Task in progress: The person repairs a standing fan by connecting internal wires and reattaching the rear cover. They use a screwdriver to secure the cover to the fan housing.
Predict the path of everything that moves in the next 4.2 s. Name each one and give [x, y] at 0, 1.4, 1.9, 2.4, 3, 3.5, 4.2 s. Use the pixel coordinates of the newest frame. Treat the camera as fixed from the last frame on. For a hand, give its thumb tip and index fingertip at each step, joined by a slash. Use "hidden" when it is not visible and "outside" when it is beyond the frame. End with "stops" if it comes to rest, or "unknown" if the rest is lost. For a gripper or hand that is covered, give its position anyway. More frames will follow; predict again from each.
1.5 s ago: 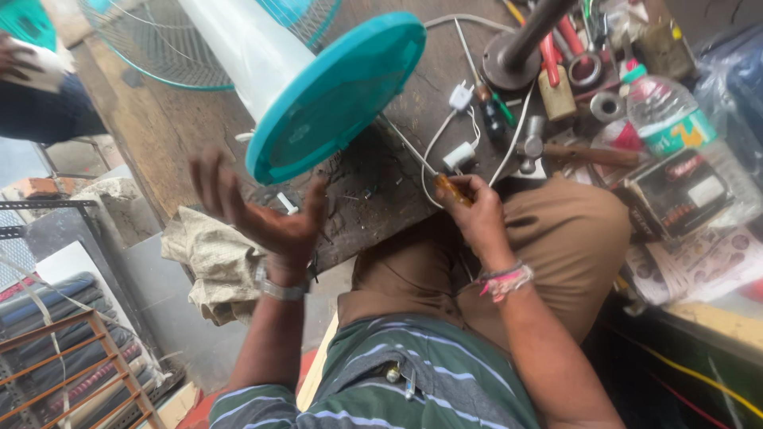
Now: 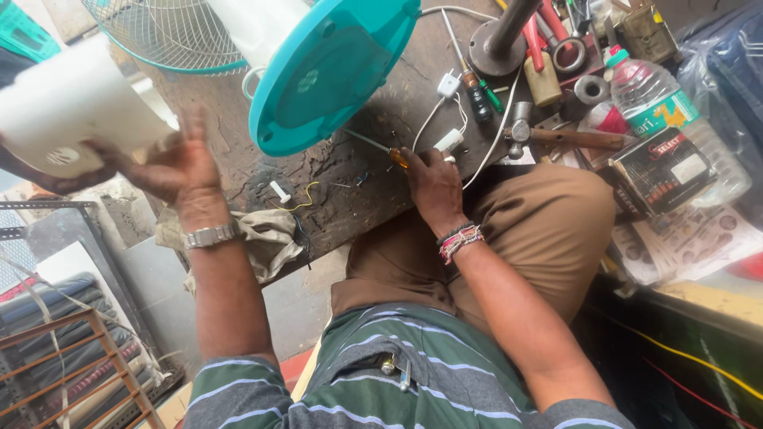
teal and white fan: [298, 54] [298, 54] [298, 54] [298, 54] [345, 23] [342, 28] [294, 40]
amber-handled screwdriver: [391, 153] [387, 149] [427, 169] [442, 164] [403, 157] [389, 161] [436, 182]
white vented plastic motor cover: [78, 113] [570, 38] stops
left hand: [99, 148]/[127, 117] [461, 130]/[455, 121] [342, 156]/[355, 152] [290, 163]/[266, 164] [351, 62]/[340, 38] [339, 76]/[327, 48] [340, 162]/[307, 146]
right hand: [410, 168]/[403, 147] [414, 176]/[422, 155] [453, 194]/[454, 171] [466, 193]/[469, 173] [421, 179]/[424, 157] [410, 184]/[410, 161] [465, 215]/[469, 190]

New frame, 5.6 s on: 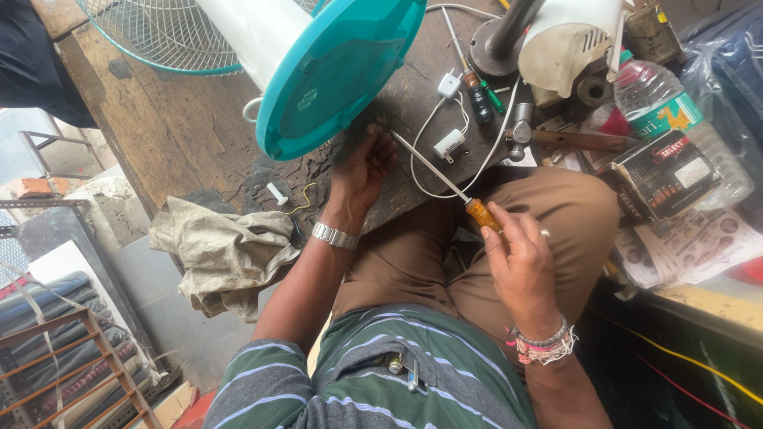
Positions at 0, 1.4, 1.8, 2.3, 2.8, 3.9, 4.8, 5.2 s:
amber-handled screwdriver: [455, 191] [458, 168] [454, 145] [448, 139] [444, 138] [439, 129] [442, 126] [441, 134]
small metal screw: hidden [416, 103] [396, 94] [390, 88] [384, 86] [381, 85] hidden hidden
left hand: [370, 129]/[377, 129] [408, 93]/[422, 93] [404, 102]/[414, 97] [396, 96]/[405, 93] [391, 94]/[400, 90] [403, 97]/[407, 99] [392, 92]/[393, 85] [395, 88]/[394, 89]
right hand: [484, 230]/[491, 204] [466, 199]/[472, 186] [473, 170]/[483, 157] [463, 164]/[475, 152] [458, 161]/[469, 147] [471, 134]/[472, 143] [469, 147]/[478, 141] [459, 152]/[474, 143]

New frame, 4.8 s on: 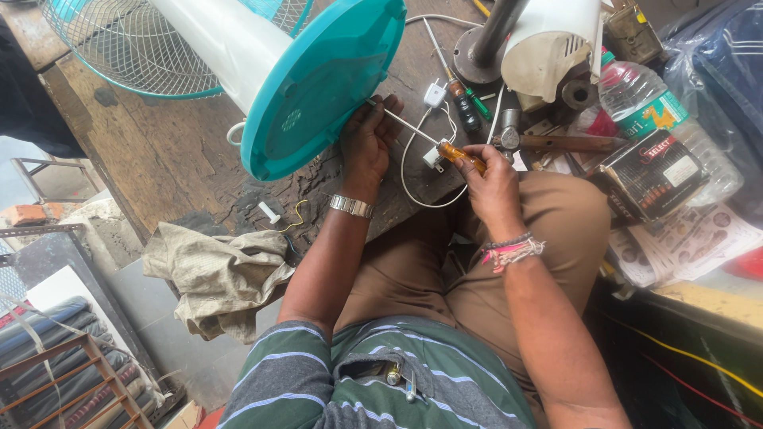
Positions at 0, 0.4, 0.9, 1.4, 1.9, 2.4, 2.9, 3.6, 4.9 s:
amber-handled screwdriver: [432, 139] [430, 147] [429, 145] [427, 146] [434, 155] [440, 160] [444, 164] [450, 191] [428, 201]
small metal screw: hidden hidden hidden hidden [371, 112] [374, 113] [378, 108] [379, 130] hidden
left hand: [379, 108]/[380, 101] [382, 104]/[382, 104] [393, 110]/[391, 116] [394, 107]/[389, 116] [360, 114]/[372, 109] [367, 117]/[376, 111] [369, 116]/[377, 112] [371, 132]/[379, 127] [367, 130]/[378, 127]
right hand: [459, 159]/[468, 152] [450, 165]/[464, 153] [448, 164]/[464, 157] [449, 164]/[460, 156] [465, 173]/[471, 165] [472, 184]/[478, 173] [477, 194]/[482, 184] [473, 222]/[483, 203] [461, 229]/[451, 227]

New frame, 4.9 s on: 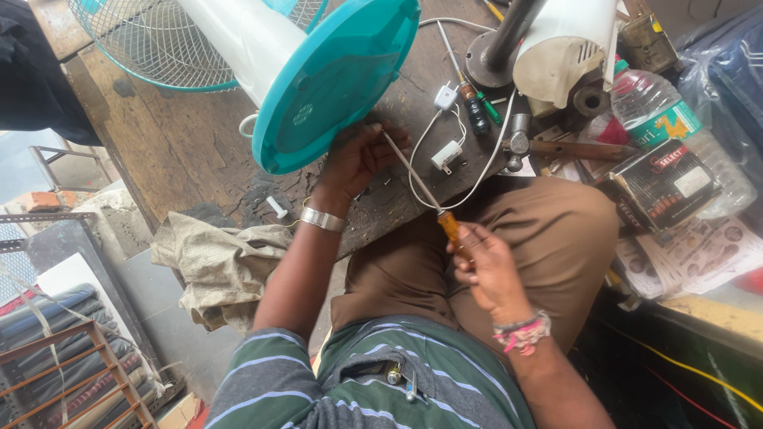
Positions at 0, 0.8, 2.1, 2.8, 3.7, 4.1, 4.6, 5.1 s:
amber-handled screwdriver: [434, 201] [436, 152] [436, 150] [435, 149] [434, 143] [435, 145] [435, 146] [424, 141]
left hand: [376, 129]/[387, 126] [389, 115]/[397, 106] [386, 112]/[392, 105] [384, 107]/[389, 103] [400, 113]/[399, 117] [402, 119]/[404, 119] [406, 127]/[391, 121] [374, 69]/[328, 8]
right hand: [466, 230]/[456, 228] [463, 177]/[469, 170] [462, 173]/[467, 167] [459, 168]/[463, 163] [482, 162]/[475, 164] [486, 158]/[471, 174] [480, 165]/[469, 169] [434, 160]/[446, 155]

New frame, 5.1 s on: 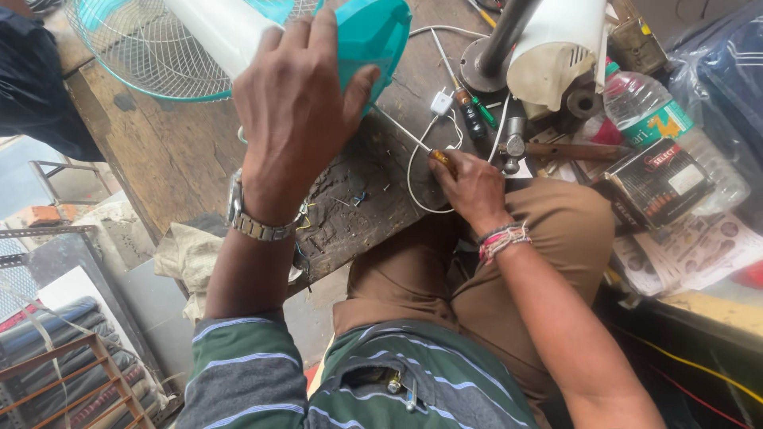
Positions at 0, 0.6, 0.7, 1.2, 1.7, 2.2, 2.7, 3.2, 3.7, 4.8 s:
teal and white fan: [274, 69] [283, 63] [279, 66] [279, 67] [283, 64] [281, 69] [279, 68] [279, 66] [295, 91] [295, 91]
amber-handled screwdriver: [423, 145] [424, 153] [420, 152] [424, 150] [425, 146] [422, 153] [421, 153] [422, 151] [506, 115] [464, 139]
left hand: [373, 74]/[328, 15] [318, 51]/[301, 65] [316, 51]/[302, 60] [304, 55]/[295, 58] [303, 56]/[298, 46] [311, 59]/[302, 41] [322, 69]/[302, 36] [320, 68]/[303, 27] [397, 150]/[395, 142] [367, 173]/[366, 161]
right hand: [434, 164]/[446, 159] [438, 156]/[441, 169] [433, 165]/[447, 164] [430, 163]/[448, 162] [433, 167]/[446, 153] [433, 164]/[445, 158] [432, 165]/[442, 156] [430, 165]/[443, 154] [504, 145]/[507, 145] [473, 165]/[482, 159]

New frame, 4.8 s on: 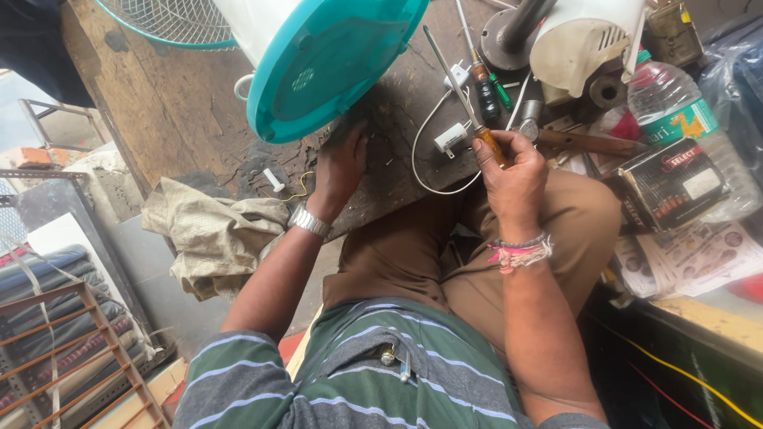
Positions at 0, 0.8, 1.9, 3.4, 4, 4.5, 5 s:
teal and white fan: [298, 45] [298, 45] [298, 45] [298, 45] [298, 45] [298, 45] [318, 25]
amber-handled screwdriver: [470, 112] [460, 126] [430, 202] [365, 197] [362, 193] [355, 187] [394, 157]
small metal screw: hidden hidden [361, 128] [285, 120] hidden hidden hidden
left hand: [365, 142]/[365, 129] [390, 164]/[389, 158] [352, 127]/[362, 121] [284, 129]/[298, 111] [300, 144]/[316, 129] [279, 142]/[245, 135] [315, 80]/[291, 58]
right hand: [476, 141]/[487, 135] [468, 152]/[481, 143] [444, 231]/[456, 214] [383, 233]/[391, 211] [381, 228]/[382, 208] [382, 216]/[378, 198] [414, 193]/[423, 169]

